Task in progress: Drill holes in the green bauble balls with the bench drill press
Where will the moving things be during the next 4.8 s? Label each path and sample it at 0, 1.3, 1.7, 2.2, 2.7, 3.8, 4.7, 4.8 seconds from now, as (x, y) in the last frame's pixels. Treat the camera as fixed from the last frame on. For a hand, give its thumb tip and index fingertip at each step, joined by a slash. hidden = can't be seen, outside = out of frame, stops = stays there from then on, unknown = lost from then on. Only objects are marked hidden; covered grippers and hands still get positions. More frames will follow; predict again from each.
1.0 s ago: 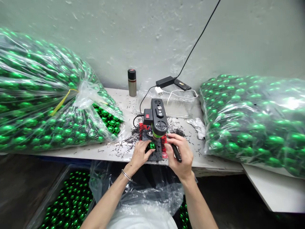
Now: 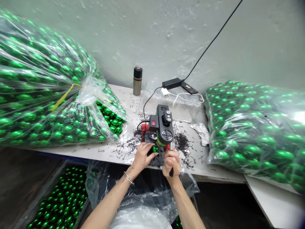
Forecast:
drill press lever with black grip: (171, 168) (180, 167) (180, 168) (176, 169) (169, 167) (181, 166) (185, 166) (185, 167)
green bauble: hidden (140, 141) (154, 149) (155, 149) (155, 149) hidden hidden hidden
green bauble: hidden (125, 134) (125, 134) (125, 134) (125, 134) (133, 135) (154, 147) (154, 146)
left hand: (157, 152)/(155, 145) (141, 140)/(141, 135) (155, 152)/(155, 145) (157, 151)/(155, 146) (157, 151)/(155, 145) (135, 135)/(135, 132) (156, 149)/(154, 143) (155, 149)/(153, 143)
right hand: (170, 160)/(165, 164) (176, 155)/(170, 163) (176, 155)/(170, 163) (173, 159)/(167, 163) (166, 160)/(162, 163) (177, 153)/(172, 162) (178, 151)/(173, 160) (178, 151)/(173, 160)

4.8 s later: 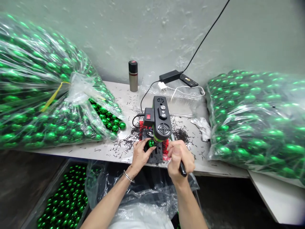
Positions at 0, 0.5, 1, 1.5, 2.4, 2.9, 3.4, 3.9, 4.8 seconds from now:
drill press lever with black grip: (181, 165) (179, 166) (179, 166) (171, 168) (183, 164) (176, 165) (177, 166) (176, 166) (169, 166)
green bauble: (152, 143) (150, 146) (150, 145) (153, 147) (151, 153) hidden hidden hidden hidden
green bauble: (122, 125) (122, 125) (122, 125) (122, 125) (122, 125) (121, 125) (131, 137) (149, 144) (153, 146)
left hand: (153, 146)/(151, 140) (151, 149)/(150, 142) (151, 149)/(150, 141) (154, 149)/(153, 143) (154, 158)/(153, 149) (122, 128)/(125, 125) (134, 136)/(135, 133) (152, 146)/(151, 141) (154, 150)/(154, 143)
right hand: (173, 149)/(168, 158) (173, 150)/(168, 159) (172, 150)/(167, 159) (168, 157)/(163, 161) (175, 149)/(170, 160) (172, 152)/(167, 162) (171, 152)/(167, 162) (171, 153)/(165, 161) (167, 160)/(161, 161)

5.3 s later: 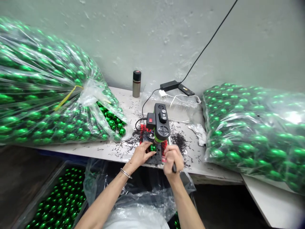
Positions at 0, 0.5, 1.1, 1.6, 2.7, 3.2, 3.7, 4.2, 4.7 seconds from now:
drill press lever with black grip: (173, 164) (176, 161) (180, 158) (179, 160) (174, 164) (176, 161) (175, 162) (175, 162) (174, 164)
green bauble: (153, 148) (139, 186) hidden hidden hidden hidden hidden hidden hidden
green bauble: (122, 132) (129, 135) (138, 139) (153, 147) (153, 148) (138, 191) hidden hidden hidden
green bauble: hidden hidden hidden hidden (123, 132) (126, 131) (129, 131) (151, 146) (154, 147)
left hand: (155, 151)/(154, 144) (127, 137)/(130, 132) (139, 139)/(140, 136) (153, 150)/(152, 144) (155, 151)/(153, 144) (129, 136)/(129, 132) (133, 134)/(133, 127) (152, 150)/(152, 143) (155, 152)/(153, 144)
right hand: (171, 152)/(166, 160) (172, 149)/(168, 158) (174, 144)/(170, 155) (173, 146)/(169, 155) (171, 152)/(166, 159) (171, 149)/(167, 158) (171, 149)/(167, 158) (170, 150)/(166, 159) (169, 153)/(164, 159)

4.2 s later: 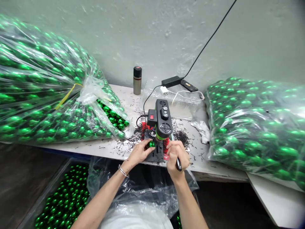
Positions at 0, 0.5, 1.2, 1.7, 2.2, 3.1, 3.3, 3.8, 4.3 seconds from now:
drill press lever with black grip: (177, 161) (176, 163) (167, 162) (178, 160) (177, 161) (175, 161) (176, 162) (172, 163) (166, 162)
green bauble: (152, 144) (155, 145) (155, 145) (151, 174) hidden hidden hidden hidden hidden
green bauble: hidden hidden hidden hidden hidden (146, 142) (152, 143) (154, 146) (154, 146)
left hand: (154, 148)/(153, 141) (157, 150)/(155, 142) (157, 149)/(156, 142) (146, 153)/(145, 141) (127, 124)/(131, 120) (148, 142)/(147, 139) (154, 147)/(152, 141) (157, 149)/(155, 142) (157, 149)/(155, 142)
right hand: (172, 148)/(168, 158) (171, 151)/(166, 157) (166, 156)/(162, 158) (174, 147)/(170, 157) (173, 149)/(168, 158) (172, 149)/(167, 158) (171, 149)/(166, 158) (170, 154)/(164, 158) (166, 156)/(162, 159)

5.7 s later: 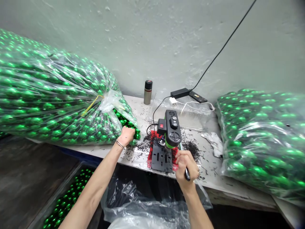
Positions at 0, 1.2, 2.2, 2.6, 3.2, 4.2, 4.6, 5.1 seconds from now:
drill press lever with black grip: (186, 170) (188, 170) (186, 171) (180, 173) (192, 170) (187, 170) stops
green bauble: hidden (152, 152) (164, 154) (164, 155) (163, 156) hidden hidden hidden
green bauble: hidden hidden hidden hidden hidden (147, 144) (162, 153) (162, 154)
left hand: (134, 135)/(134, 135) (154, 151)/(154, 148) (165, 157)/(163, 151) (164, 157)/(163, 151) (164, 160)/(163, 152) (150, 144)/(149, 140) (162, 155)/(161, 149) (163, 157)/(163, 150)
right hand: (182, 158)/(177, 166) (183, 156)/(178, 164) (181, 159)/(176, 165) (178, 165)/(172, 168) (185, 156)/(180, 166) (183, 157)/(178, 166) stops

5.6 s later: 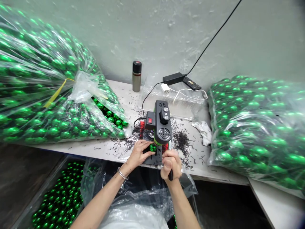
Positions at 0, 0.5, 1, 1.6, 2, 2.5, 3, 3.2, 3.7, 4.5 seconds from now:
drill press lever with black grip: (170, 170) (170, 170) (184, 165) (176, 169) (176, 170) (178, 169) (174, 170) (170, 170) (166, 168) (177, 170)
green bauble: hidden hidden hidden hidden (124, 130) (150, 148) (153, 149) (153, 148) (153, 148) (132, 188)
left hand: (154, 151)/(154, 143) (155, 152)/(154, 143) (153, 159)/(154, 149) (126, 124)/(128, 122) (128, 128)/(128, 125) (152, 148)/(151, 141) (155, 151)/(153, 143) (155, 151)/(153, 143) (155, 150)/(154, 143) (127, 127)/(129, 126)
right hand: (168, 161)/(163, 164) (167, 162)/(162, 164) (177, 152)/(171, 163) (172, 156)/(166, 164) (172, 155)/(166, 164) (173, 154)/(166, 163) (171, 158)/(164, 164) (168, 161)/(162, 164) (165, 161)/(160, 164) (172, 155)/(167, 165)

